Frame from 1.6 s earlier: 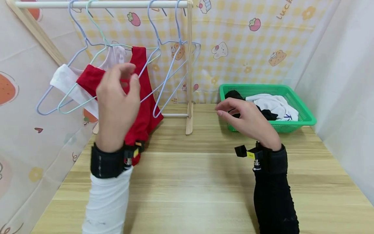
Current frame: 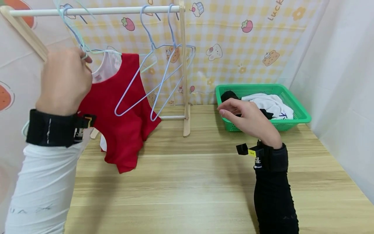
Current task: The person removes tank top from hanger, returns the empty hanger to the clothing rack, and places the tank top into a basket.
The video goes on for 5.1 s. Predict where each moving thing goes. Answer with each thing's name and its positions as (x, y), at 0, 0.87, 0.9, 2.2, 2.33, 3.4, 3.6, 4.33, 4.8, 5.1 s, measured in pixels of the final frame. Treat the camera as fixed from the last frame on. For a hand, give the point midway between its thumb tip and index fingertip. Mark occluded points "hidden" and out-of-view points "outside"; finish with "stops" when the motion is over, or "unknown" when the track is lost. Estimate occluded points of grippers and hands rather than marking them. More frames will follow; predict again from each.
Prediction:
red tank top: (122, 110) (139, 147) (142, 148) (181, 131) (179, 132) (176, 158) stops
mint green hanger: (93, 81) (116, 151) (122, 149) (183, 111) (176, 109) (186, 97) (185, 99) (180, 111) (189, 102) (181, 97)
left hand: (81, 63) (118, 144) (123, 144) (173, 98) (164, 97) (161, 97) (162, 98) (162, 100) (149, 106) (119, 104)
right hand: (218, 112) (217, 113) (216, 114) (240, 101) (248, 96) (227, 109) (235, 103) (242, 98) (258, 90) (256, 90)

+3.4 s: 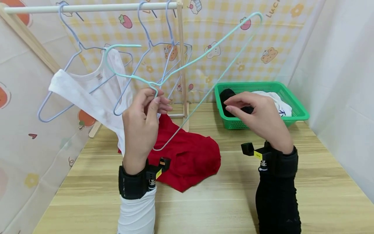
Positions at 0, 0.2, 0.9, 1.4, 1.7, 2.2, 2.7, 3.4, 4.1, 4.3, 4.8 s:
mint green hanger: (184, 94) (182, 96) (178, 109) (187, 99) (179, 94) (59, 67) (74, 72) (126, 58) (137, 69) stops
left hand: (159, 95) (159, 96) (160, 97) (147, 103) (117, 101) (6, 105) (27, 103) (91, 71) (102, 75) (104, 76) (115, 85)
right hand: (225, 107) (233, 100) (240, 96) (256, 87) (254, 87) (262, 81) (257, 84) (248, 86) (246, 88) (242, 90) (215, 98)

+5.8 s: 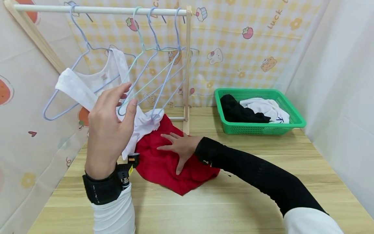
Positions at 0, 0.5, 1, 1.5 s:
red tank top: (172, 161) (173, 165) (183, 156) hidden
right hand: (163, 161) (161, 162) (172, 148) unknown

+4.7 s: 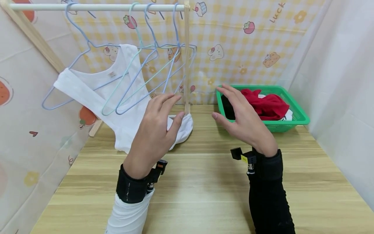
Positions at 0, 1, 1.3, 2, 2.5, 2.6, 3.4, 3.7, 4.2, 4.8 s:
white tank top: (126, 107) (126, 107) (131, 110) (121, 102) (115, 135) (115, 140) (153, 150) (183, 142) (197, 143) (192, 144)
light blue hanger: (92, 69) (92, 69) (94, 68) (66, 58) (78, 98) (81, 109) (149, 137) (193, 116) (198, 114) (191, 115)
left hand: (180, 104) (80, 47) (80, 48) (40, 30) (58, 77) (63, 91) (148, 128) (182, 104) (186, 101) (173, 102)
right hand: (213, 101) (222, 104) (220, 107) unknown

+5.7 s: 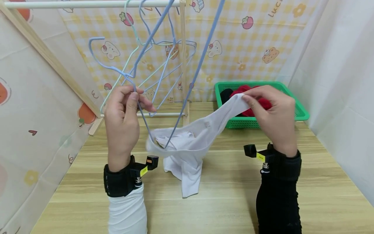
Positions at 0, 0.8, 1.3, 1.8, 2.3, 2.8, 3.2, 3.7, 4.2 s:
white tank top: (193, 144) (190, 158) stops
light blue hanger: (167, 75) (154, 73) (72, 74) (55, 84) (89, 75) (114, 62) (120, 67) stops
left hand: (137, 92) (114, 89) (18, 101) (16, 89) (69, 54) (100, 45) (109, 49) (101, 36) (119, 85)
right hand: (241, 97) (208, 120) (218, 116) (223, 114) (225, 114) (225, 114) (225, 114) (219, 117) (205, 120)

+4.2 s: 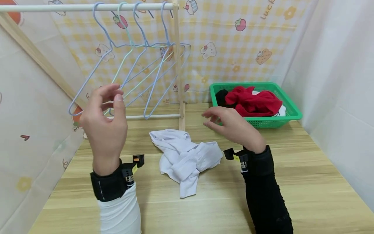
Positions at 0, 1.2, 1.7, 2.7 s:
white tank top: (185, 159) (183, 170) (202, 143) hidden
left hand: (113, 88) (124, 91) (126, 91) unknown
right hand: (200, 121) (175, 169) (194, 141) unknown

